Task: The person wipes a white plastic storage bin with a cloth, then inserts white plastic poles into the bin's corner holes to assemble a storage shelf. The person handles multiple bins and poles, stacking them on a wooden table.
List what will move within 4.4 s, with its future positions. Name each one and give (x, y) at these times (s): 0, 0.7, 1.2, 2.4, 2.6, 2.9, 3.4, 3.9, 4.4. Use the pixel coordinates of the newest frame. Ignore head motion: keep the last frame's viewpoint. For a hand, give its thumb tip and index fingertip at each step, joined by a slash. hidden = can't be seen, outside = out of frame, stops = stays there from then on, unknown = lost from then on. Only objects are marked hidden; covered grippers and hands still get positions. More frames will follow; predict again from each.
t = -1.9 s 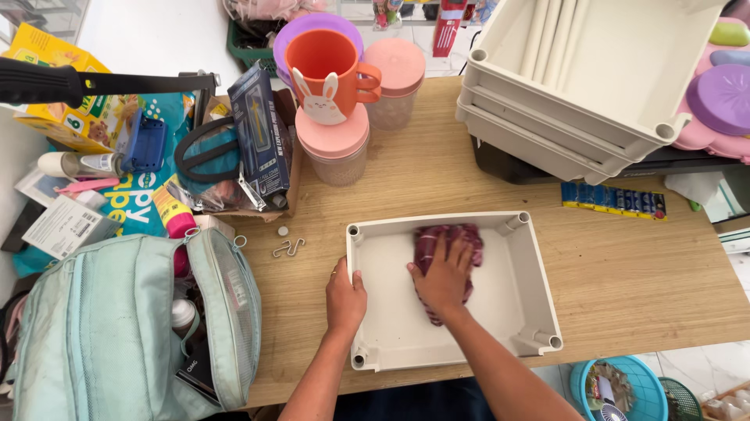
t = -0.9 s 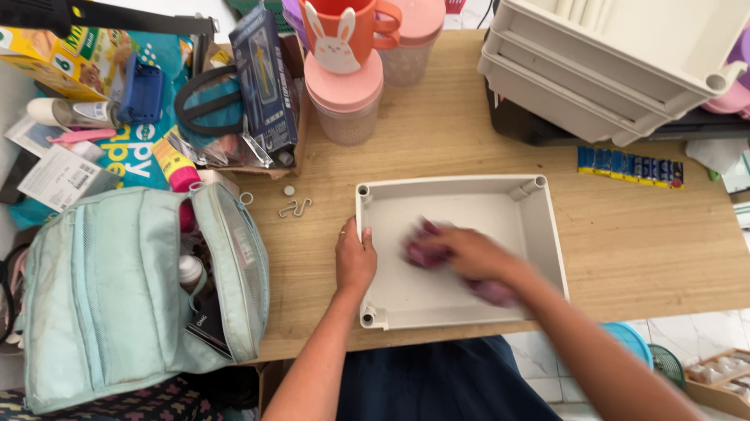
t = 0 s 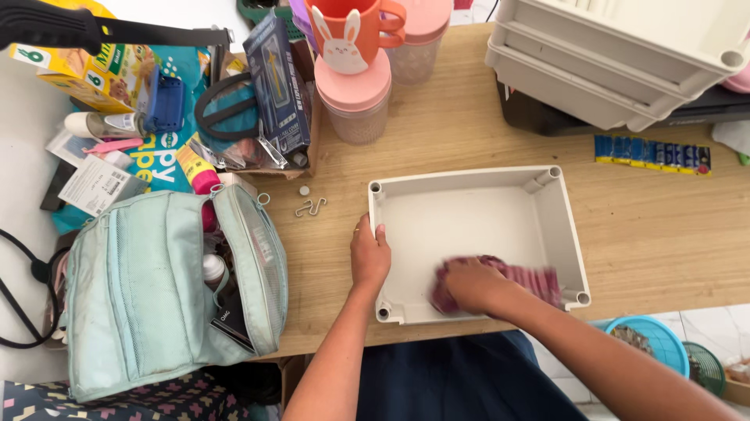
white plastic storage bin: (476, 244) (476, 244) (476, 244) (476, 244) (476, 244) (476, 244) (493, 250) (712, 259) outside
maroon plaid cloth: (492, 284) (436, 287) (508, 275) (513, 223) (467, 219) (421, 262) (604, 274) outside outside
left hand: (378, 227)/(371, 215) (379, 226)/(371, 212) (377, 225)/(371, 211) (380, 224)/(372, 208) (379, 227)/(372, 210) (378, 226)/(370, 212) (401, 222)/(397, 212) (601, 220)/(588, 204) (659, 220)/(642, 209)
right hand: (444, 299)/(427, 299) (433, 311)/(405, 298) (500, 291)/(502, 266) (495, 216)/(525, 190) (440, 217)/(463, 197) (401, 286)/(394, 265) (611, 276)/(606, 265) outside outside

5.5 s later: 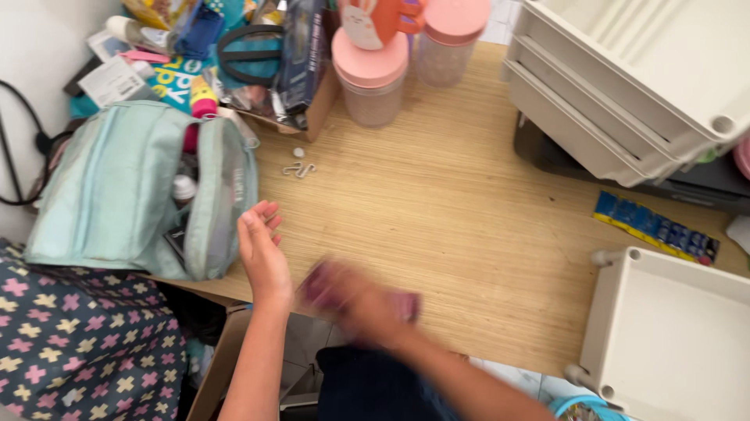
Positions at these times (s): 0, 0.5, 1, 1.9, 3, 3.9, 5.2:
white plastic storage bin: (686, 345) (686, 345) (686, 345) (686, 345) outside (486, 253) (443, 237)
maroon plaid cloth: (352, 295) (381, 224) (466, 195) (503, 302) outside (548, 302) (419, 176)
left hand: (246, 215)/(268, 204) (228, 210)/(249, 202) (224, 187)/(253, 183) (456, 205)/(451, 203) (613, 300)/(608, 292) (396, 208)/(395, 205) (368, 184)/(366, 161)
right hand: (340, 302)/(320, 286) (365, 224)/(355, 203) (455, 175)/(447, 176) (486, 303)/(497, 272) outside (555, 281)/(543, 262) (392, 174)/(401, 158)

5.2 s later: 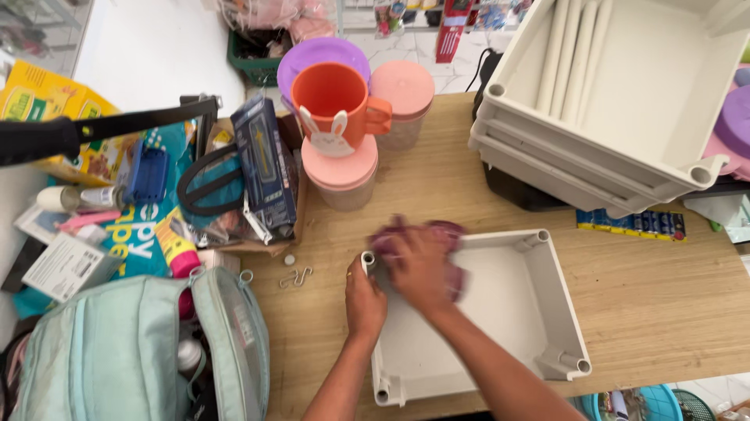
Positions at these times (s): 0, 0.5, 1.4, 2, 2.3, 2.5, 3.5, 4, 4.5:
maroon plaid cloth: (422, 251) (509, 264) (450, 277) (417, 285) (417, 289) (414, 288) (413, 321) (423, 301) (439, 324)
left hand: (372, 276)/(362, 251) (373, 262)/(364, 245) (364, 259)/(367, 243) (363, 262)/(363, 243) (361, 261)/(362, 242) (361, 261)/(361, 244) (369, 256)/(362, 240) stops
right hand: (394, 258)/(398, 239) (492, 264)/(518, 240) (424, 289)/(436, 256) (397, 293)/(394, 254) (399, 306)/(382, 280) (395, 293)/(390, 260) (385, 342)/(387, 321) (411, 314)/(413, 277) (429, 328)/(409, 304)

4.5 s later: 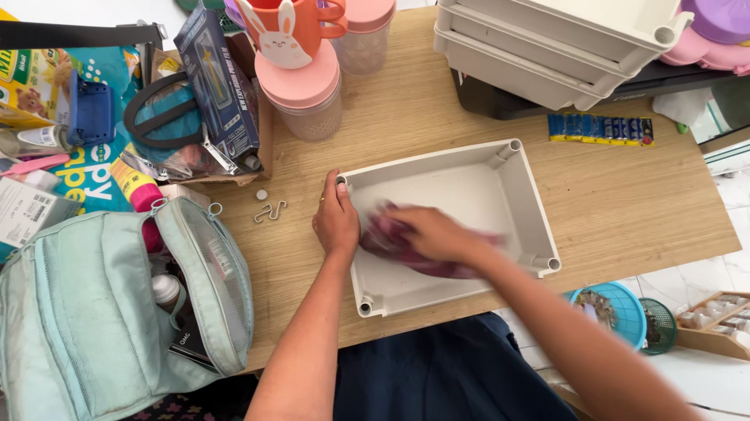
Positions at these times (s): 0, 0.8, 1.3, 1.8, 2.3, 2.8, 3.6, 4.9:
white plastic storage bin: (445, 227) (445, 227) (445, 227) (445, 227) (445, 227) (445, 227) (470, 241) (452, 232)
maroon plaid cloth: (416, 243) (400, 224) (487, 224) (494, 242) (444, 271) (653, 229) (620, 210) (578, 189)
left hand: (341, 187)/(335, 172) (340, 187)/(335, 172) (341, 188)/(337, 175) (340, 188)/(336, 176) (340, 187)/(336, 173) (390, 190)/(346, 153) (575, 223)/(551, 210) (358, 240)/(336, 245)
right hand: (406, 248)/(386, 227) (368, 254)/(359, 216) (468, 242)/(490, 204) (496, 245)/(487, 216) (452, 276)/(437, 254) (680, 224)/(670, 199) (639, 198)/(624, 190) (602, 164)/(593, 146)

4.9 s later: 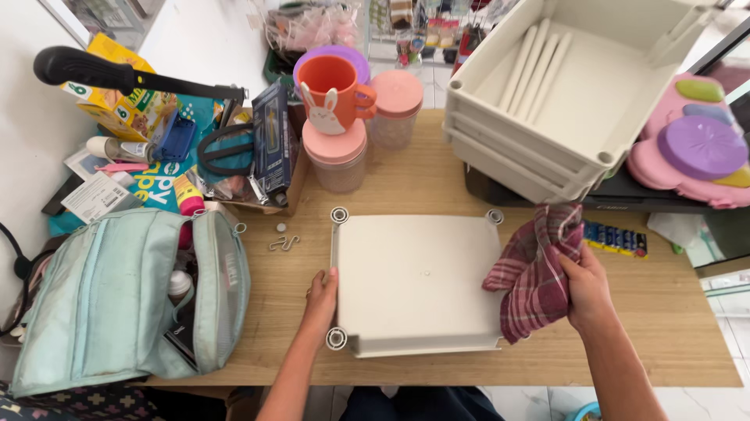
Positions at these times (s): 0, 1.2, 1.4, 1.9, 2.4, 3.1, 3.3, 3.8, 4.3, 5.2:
maroon plaid cloth: (537, 269) (391, 240) (440, 233) (401, 242) (410, 268) (454, 270) (460, 235) (370, 231) (445, 225) (505, 284)
left hand: (337, 269)/(322, 273) (348, 257)/(340, 252) (346, 256)/(338, 249) (347, 260)/(340, 251) (333, 253)/(339, 250) (326, 253)/(339, 252) (329, 257)/(338, 257) (368, 311)/(329, 278) (371, 319)/(330, 283) (344, 227)/(345, 244)
right hand: (558, 250)/(554, 235) (364, 251)/(371, 228) (410, 240)/(412, 220) (378, 253)/(381, 229) (390, 288)/(389, 263) (433, 284)/(450, 252) (423, 241)/(439, 216) (340, 243)/(346, 218) (414, 232)/(423, 209) (511, 249)/(499, 259)

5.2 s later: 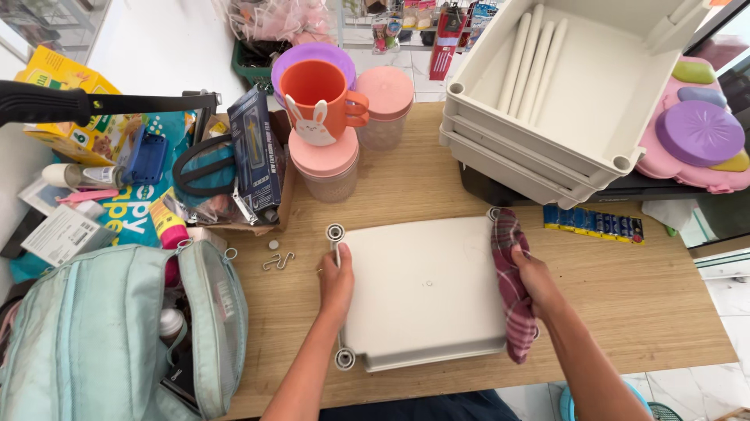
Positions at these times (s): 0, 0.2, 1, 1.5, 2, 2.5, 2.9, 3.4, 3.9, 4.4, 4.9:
white plastic storage bin: (425, 291) (422, 288) (435, 305) (421, 310) (420, 310) (421, 307) (443, 298) (548, 283) (469, 274) (461, 289) (464, 283)
maroon plaid cloth: (512, 284) (522, 285) (396, 293) (494, 282) (509, 265) (540, 308) (535, 297) (626, 250) (533, 230) (505, 246) (604, 269)
left hand: (339, 244)/(341, 259) (312, 253)/(330, 253) (299, 256)/(324, 266) (298, 269)/(319, 286) (290, 274)/(313, 284) (303, 276)/(303, 265) (537, 251)/(489, 254) (436, 213)/(441, 255) (347, 240)/(387, 249) (351, 244)/(377, 265) (345, 255)/(378, 273)
right hand: (516, 248)/(502, 258) (536, 259)/(516, 262) (360, 314)/(349, 309) (435, 273)/(445, 243) (478, 260)/(479, 233) (548, 263)/(532, 255) (554, 257)/(534, 249) (649, 200)/(613, 187) (468, 250)/(471, 204) (468, 257)/(465, 209) (600, 209)/(575, 198)

